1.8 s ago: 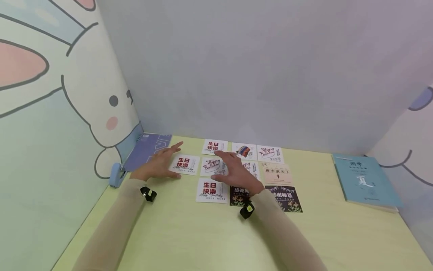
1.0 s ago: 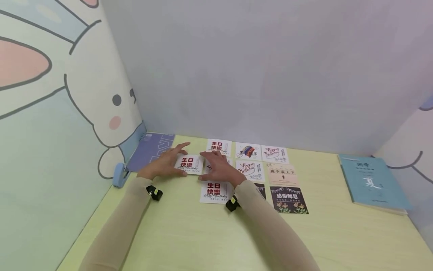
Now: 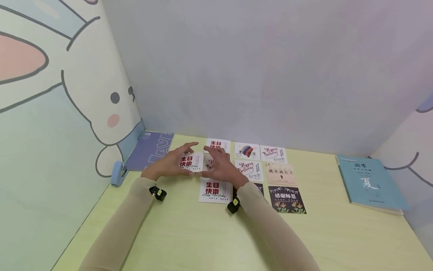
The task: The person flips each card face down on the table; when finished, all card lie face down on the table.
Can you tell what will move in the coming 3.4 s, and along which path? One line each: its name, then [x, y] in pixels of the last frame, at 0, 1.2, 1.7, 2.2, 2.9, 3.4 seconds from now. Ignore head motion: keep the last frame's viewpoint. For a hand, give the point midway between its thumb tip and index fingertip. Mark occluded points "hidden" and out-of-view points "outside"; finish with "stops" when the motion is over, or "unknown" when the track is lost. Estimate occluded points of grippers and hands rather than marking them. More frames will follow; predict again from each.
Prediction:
left hand: [194, 159] [181, 160] [181, 165] [184, 164] [208, 149] [209, 149]
right hand: [201, 161] [197, 165] [197, 166] [201, 161] [223, 146] [225, 149]

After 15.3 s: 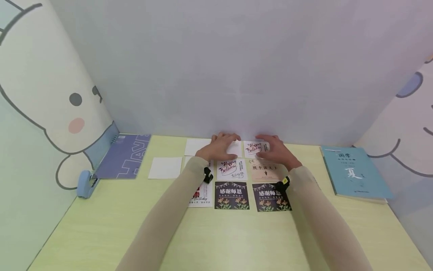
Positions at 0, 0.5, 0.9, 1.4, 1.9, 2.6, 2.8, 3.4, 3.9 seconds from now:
white Happy Birthday script card: [256, 148] [259, 149] [260, 149] [262, 149] [261, 146] [263, 144] [264, 143] [263, 136] [263, 138]
left hand: [239, 149] [249, 148] [253, 149] [253, 151] [253, 149] [258, 147] [262, 146] [265, 137] [264, 138]
right hand: [258, 146] [266, 147] [267, 148] [267, 148] [269, 145] [270, 144] [269, 141] [268, 140] [265, 144]

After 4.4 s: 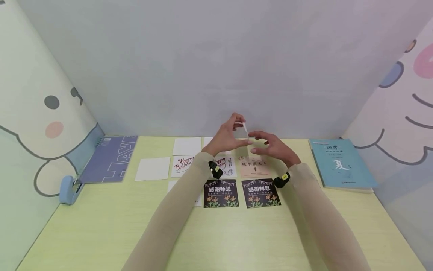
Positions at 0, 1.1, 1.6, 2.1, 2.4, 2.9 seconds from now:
white Happy Birthday script card: [246, 132] [247, 142] [246, 146] stops
left hand: [249, 131] [242, 143] [242, 145] [241, 146] [241, 146] [226, 146]

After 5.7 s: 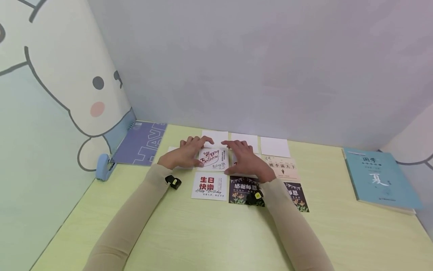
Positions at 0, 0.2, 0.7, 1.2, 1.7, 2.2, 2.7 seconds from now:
white Happy Birthday script card: [213, 158] [214, 157] [216, 154] [215, 148] [215, 147] [213, 156] [213, 159]
left hand: [208, 155] [209, 154] [220, 155] [220, 143] [213, 141] [206, 153] [206, 155]
right hand: [224, 158] [225, 156] [226, 149] [221, 151] [219, 154] [219, 160] [219, 159]

